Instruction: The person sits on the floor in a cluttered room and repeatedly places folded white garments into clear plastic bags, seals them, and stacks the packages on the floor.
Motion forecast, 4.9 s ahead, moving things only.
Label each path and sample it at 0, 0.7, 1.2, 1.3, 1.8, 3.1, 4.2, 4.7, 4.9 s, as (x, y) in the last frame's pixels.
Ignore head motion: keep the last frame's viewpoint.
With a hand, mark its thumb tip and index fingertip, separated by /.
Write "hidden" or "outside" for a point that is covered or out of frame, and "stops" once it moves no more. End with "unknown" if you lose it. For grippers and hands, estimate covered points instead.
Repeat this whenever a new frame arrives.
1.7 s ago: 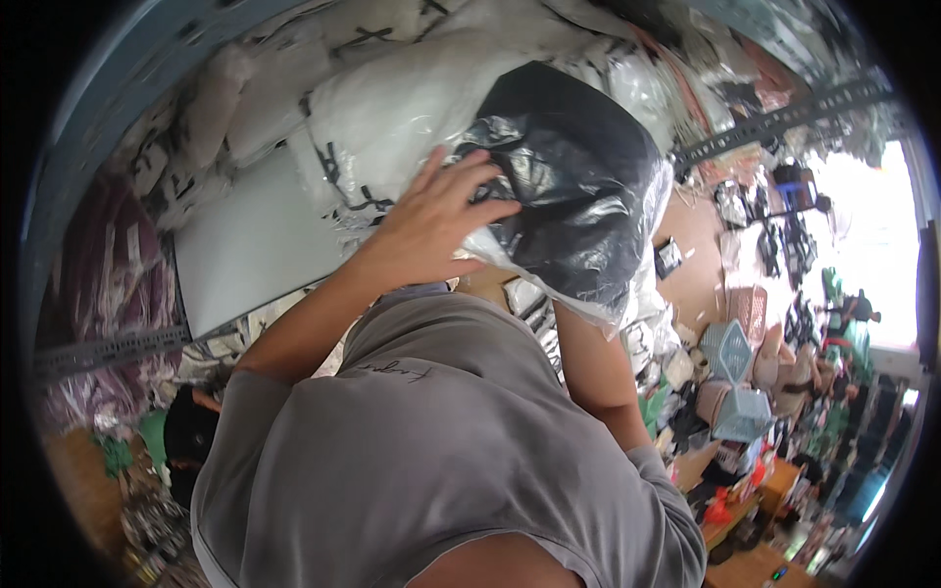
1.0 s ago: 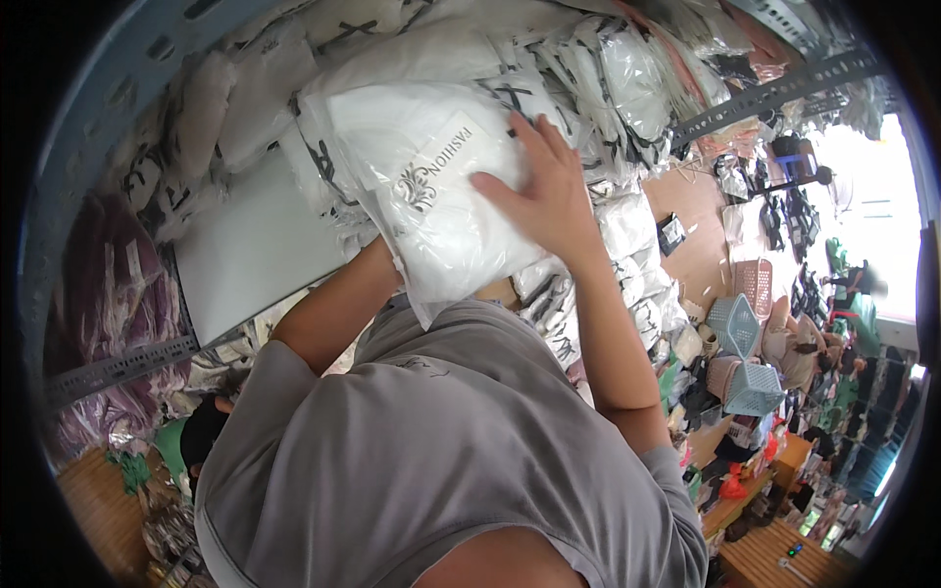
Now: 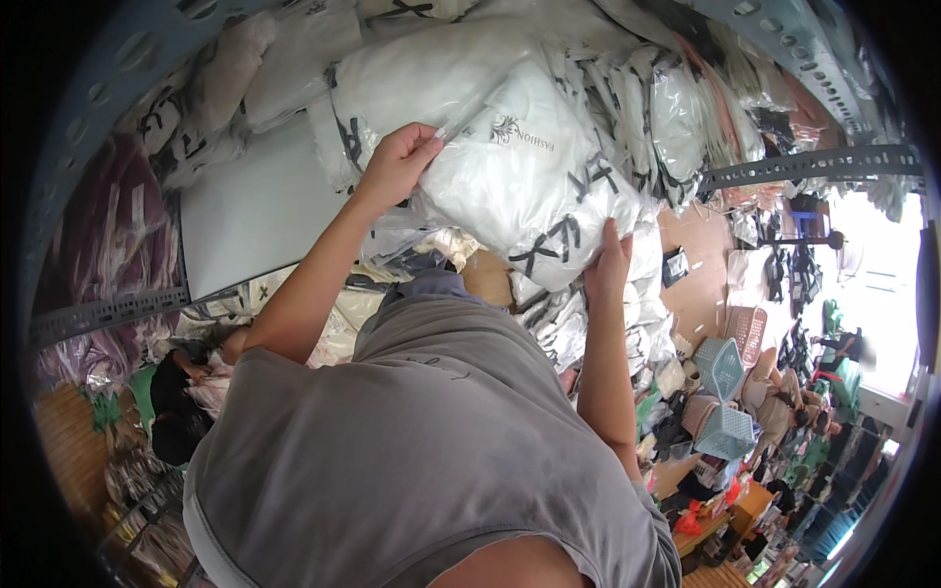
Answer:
bagged white garment with black bows: (522, 176) (482, 205) (499, 188) (499, 194) (548, 288) (617, 380) (641, 379) (647, 355) (631, 349)
left hand: (441, 144)/(445, 142) (450, 140)/(449, 136) (482, 230)/(485, 222) (499, 241)/(504, 234) (597, 274)/(603, 272) (682, 409)/(686, 407) (675, 314)/(676, 311) (678, 333)/(677, 333) (681, 329)/(676, 331)
right hand: (609, 222)/(610, 213) (546, 188)/(564, 162) (498, 252)/(507, 246) (521, 268)/(531, 263) (638, 359)/(645, 356) (692, 426)/(697, 424) (720, 445)/(721, 440) (729, 415)/(727, 412) (704, 411)/(697, 413)

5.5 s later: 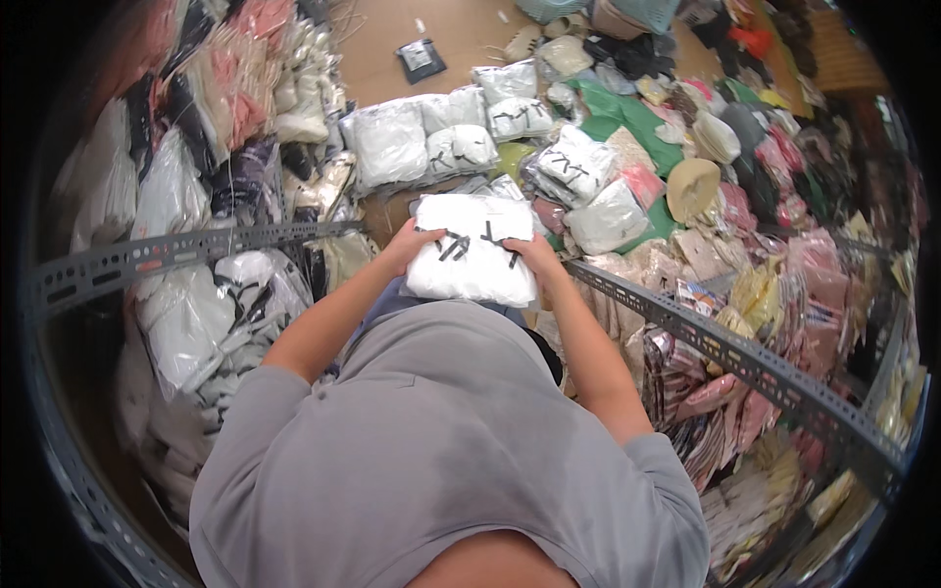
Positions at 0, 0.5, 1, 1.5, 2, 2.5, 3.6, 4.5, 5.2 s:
bagged white garment with black bows: (472, 248) (463, 219) (414, 145) (393, 74) stops
bagged white garment with black bows: (266, 469) (266, 469) (266, 469) (266, 469) (266, 469) (266, 469) (266, 469) (340, 453) (367, 491)
left hand: (444, 232)/(438, 220) (428, 207)/(414, 185) (378, 123)/(361, 115) (376, 133)/(367, 135) (428, 170)/(427, 180) (433, 295)/(429, 297) (325, 496)/(326, 492) (351, 482)/(343, 462) (361, 501)/(340, 496)
right hand: (504, 243)/(507, 232) (489, 206)/(497, 195) (430, 113)/(441, 106) (433, 127)/(446, 119) (438, 231)/(454, 236) (435, 276)/(439, 269) (314, 438)/(318, 425) (363, 433)/(352, 413) (386, 464)/(366, 427)

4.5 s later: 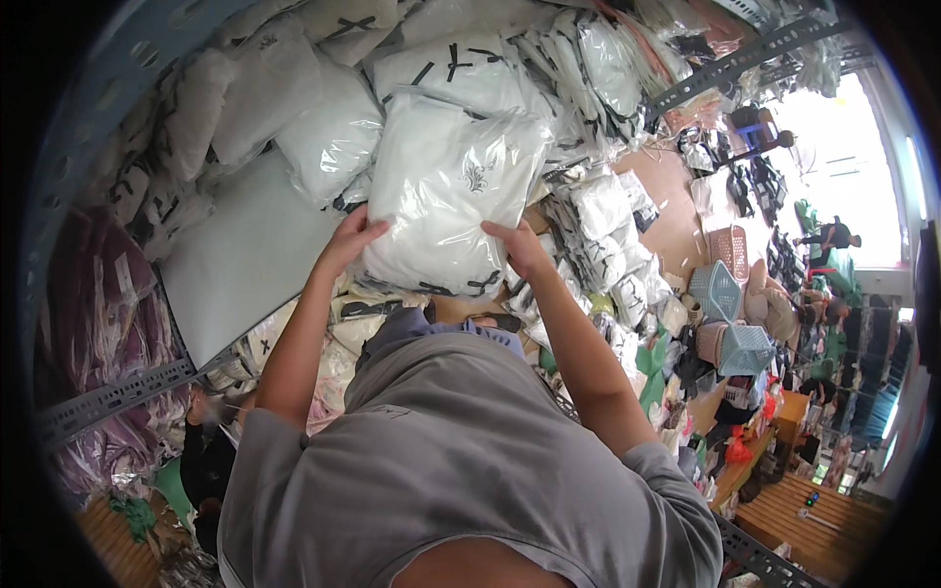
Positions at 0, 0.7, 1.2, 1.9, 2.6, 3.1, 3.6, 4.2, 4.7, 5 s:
bagged white garment with black bows: (445, 198) (469, 236) (456, 233) (472, 237) (470, 235) (492, 249) (540, 260) (553, 271) stops
left hand: (380, 216)/(381, 203) (427, 229)/(411, 199) (425, 234)/(410, 201) (444, 231)/(431, 198) (455, 238)/(438, 207) (450, 256)/(451, 220) (517, 247)/(519, 200) (545, 239)/(557, 198) (548, 253)/(564, 215) (548, 242)/(563, 208)
right hand: (485, 225)/(484, 211) (529, 257)/(537, 229) (530, 231)/(558, 170) (542, 233)/(550, 194) (538, 219)/(540, 208) (574, 277)/(563, 269) (600, 261)/(597, 255) (608, 285)/(617, 273) (599, 302)/(607, 298) (604, 283)/(604, 277)

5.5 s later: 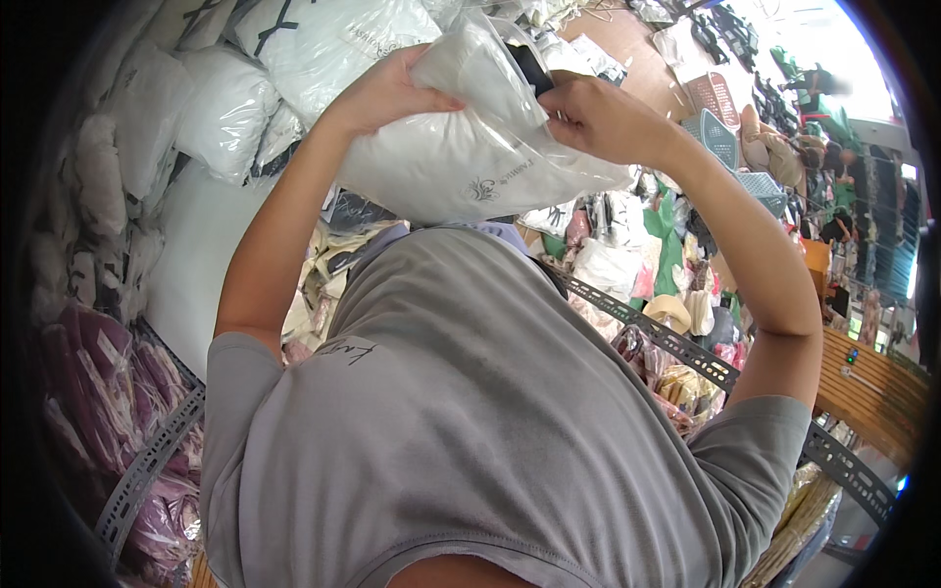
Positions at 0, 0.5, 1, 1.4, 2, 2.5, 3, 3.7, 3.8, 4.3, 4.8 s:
bagged white garment with black bows: (473, 141) (481, 135) (487, 131) (462, 103) (473, 96) (492, 100) (496, 91) (566, 47) (579, 41) (687, 58) (704, 94)
left hand: (458, 107)/(468, 70) (432, 104)/(434, 64) (411, 115)/(412, 69) (398, 127)/(387, 70) (400, 122)/(383, 62) (418, 115)/(391, 60) (427, 114)/(402, 61) outside outside outside (719, 36)/(712, 26)
right hand: (548, 128)/(553, 119) (544, 103)/(543, 98) (544, 109)/(534, 110) (588, 173)/(556, 144) (539, 168)/(547, 116) (549, 154)/(559, 129) (553, 145)/(564, 130) (632, 64)/(623, 47) (649, 56)/(638, 44) (721, 72)/(706, 60) (732, 105)/(718, 95)

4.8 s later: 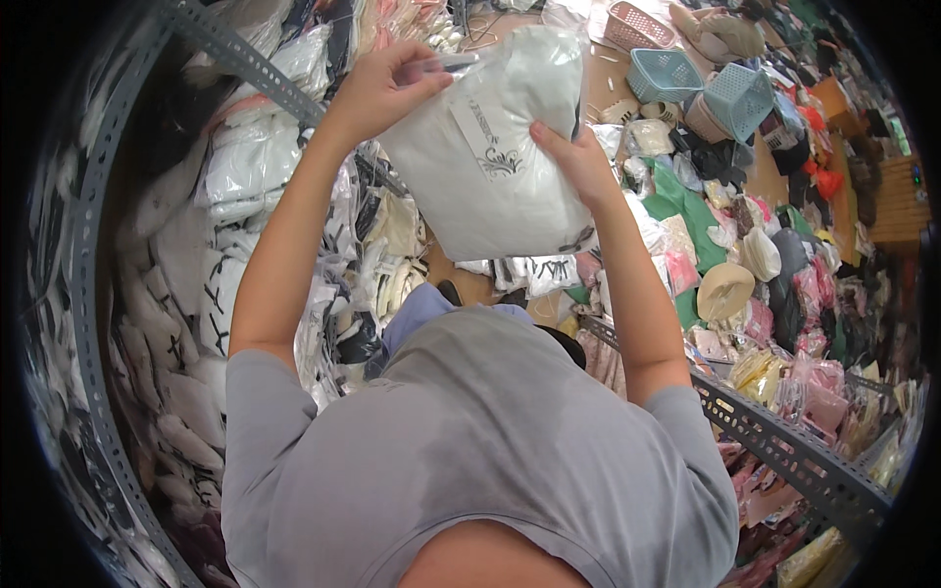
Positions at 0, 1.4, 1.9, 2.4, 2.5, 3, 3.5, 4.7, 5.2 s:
bagged white garment with black bows: (493, 154) (526, 187) (544, 189) (547, 192) (545, 190) (564, 186) (500, 108) (459, 81) (495, 106)
left hand: (438, 79)/(429, 72) (552, 145)/(556, 136) (557, 163)/(561, 154) (504, 125)/(502, 115) (487, 117)/(484, 110) (500, 108)/(506, 105) (477, 59)/(479, 57) (351, 7)/(363, 3) (425, 36)/(428, 24)
right hand: (534, 126)/(526, 118) (582, 184)/(606, 164) (583, 181)/(597, 175) (625, 223)/(633, 223) (630, 230)/(638, 229) (662, 229)/(670, 229) (530, 94)/(559, 71) (613, 155)/(626, 159) (608, 104)/(614, 96)

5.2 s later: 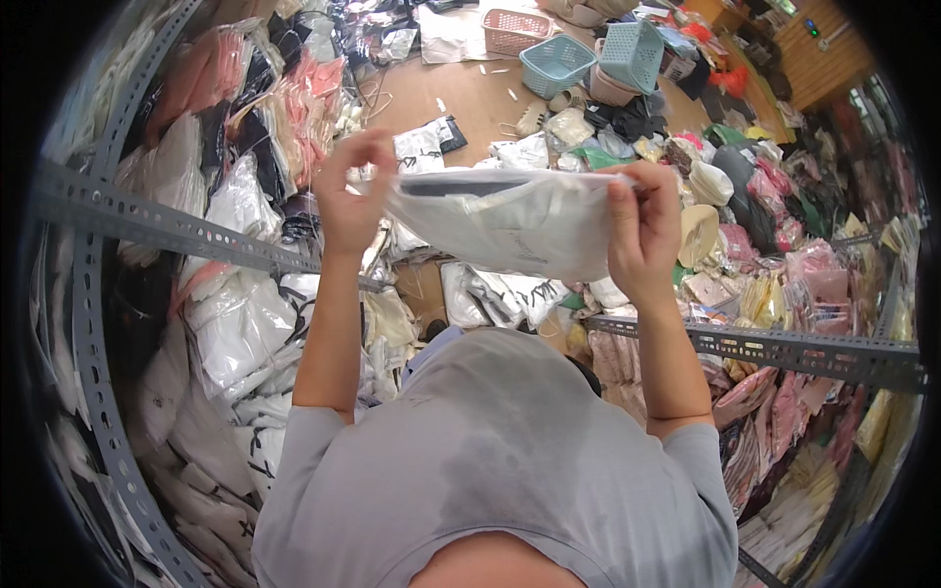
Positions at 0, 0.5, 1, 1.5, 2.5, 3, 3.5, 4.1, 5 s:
bagged white garment with black bows: (507, 220) (556, 267) (523, 277) (518, 271) (555, 159) (575, 147) (579, 235) (548, 238) (529, 264)
left hand: (392, 158)/(389, 143) (523, 238)/(518, 229) (519, 254)/(519, 247) (497, 253)/(493, 247) (493, 135)/(505, 132) (515, 97)/(536, 111) (568, 194)/(562, 195) (528, 206)/(523, 212) (512, 238)/(510, 240)
right hand: (610, 186)/(613, 176) (629, 233)/(637, 221) (570, 264)/(576, 249) (575, 257)/(575, 250) (658, 72)/(650, 72) (649, 134)/(628, 141) (622, 251)/(622, 254) (579, 262)/(580, 266) (556, 282)/(555, 283)

